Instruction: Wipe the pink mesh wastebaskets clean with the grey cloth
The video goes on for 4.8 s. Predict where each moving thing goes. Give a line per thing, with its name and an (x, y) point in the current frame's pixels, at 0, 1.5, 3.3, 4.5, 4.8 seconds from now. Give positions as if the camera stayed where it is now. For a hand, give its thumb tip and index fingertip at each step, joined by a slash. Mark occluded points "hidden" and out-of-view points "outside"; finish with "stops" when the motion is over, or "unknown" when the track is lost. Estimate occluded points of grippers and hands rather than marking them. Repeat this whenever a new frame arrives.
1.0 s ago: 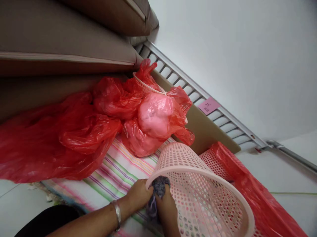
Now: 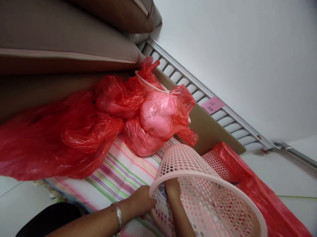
grey cloth: hidden (163, 191) (161, 198) (167, 183) (163, 189)
left hand: (154, 204)/(159, 205) (155, 203)/(160, 203) (156, 207)/(163, 205) (153, 199)/(160, 197) (154, 197)/(160, 196)

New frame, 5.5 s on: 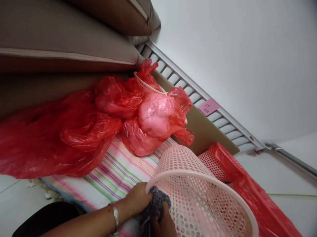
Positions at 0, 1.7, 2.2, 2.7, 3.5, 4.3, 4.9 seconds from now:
grey cloth: (156, 204) (159, 206) (163, 187) (161, 190) (157, 198) (164, 183) (160, 195)
right hand: (155, 210)/(161, 199) (157, 213)/(163, 202) (162, 173)/(165, 171) unknown

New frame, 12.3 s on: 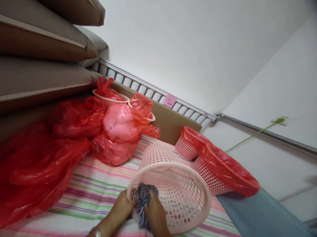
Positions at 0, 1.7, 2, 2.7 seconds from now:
pink mesh wastebasket: (168, 188) (172, 187) (171, 183) (169, 180)
grey cloth: (144, 201) (145, 205) (149, 190) (147, 187)
left hand: (136, 198)/(141, 195) (135, 194)/(139, 193) (135, 196)/(140, 195) (135, 206)/(142, 206)
right hand: (148, 206)/(148, 190) (142, 210)/(146, 196) (148, 177)/(151, 175) (148, 173)/(151, 171)

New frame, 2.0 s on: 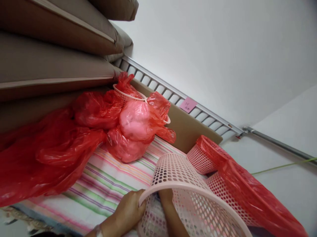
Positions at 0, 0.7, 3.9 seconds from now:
grey cloth: (157, 196) (154, 192) (151, 203)
left hand: (143, 200)/(148, 201) (143, 211)/(150, 214) (149, 211)/(148, 219)
right hand: (157, 182)/(160, 180) (157, 178)/(160, 176) (155, 193)/(157, 188)

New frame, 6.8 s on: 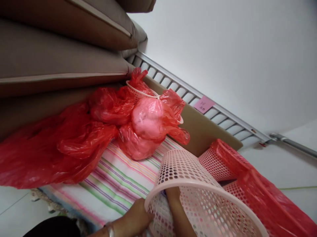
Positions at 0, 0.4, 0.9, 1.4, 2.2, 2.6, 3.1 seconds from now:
pink mesh wastebasket: (196, 195) (197, 202) (198, 197) (196, 194) (194, 197) (193, 191) (196, 197)
grey cloth: (164, 193) (161, 213) (165, 197) (163, 190) (159, 204) (163, 190) (161, 198)
left hand: (152, 218)/(160, 217) (155, 216)/(158, 221) (152, 206)/(156, 210) (148, 210)/(154, 210) (150, 205)/(154, 208) (149, 211)/(156, 208) (152, 210)/(158, 210)
right hand: (164, 177)/(166, 175) (165, 227)/(168, 207) (163, 184)/(166, 182) (161, 185)/(164, 186) (161, 196)/(164, 188) (159, 191)/(160, 191) (164, 187)/(167, 183)

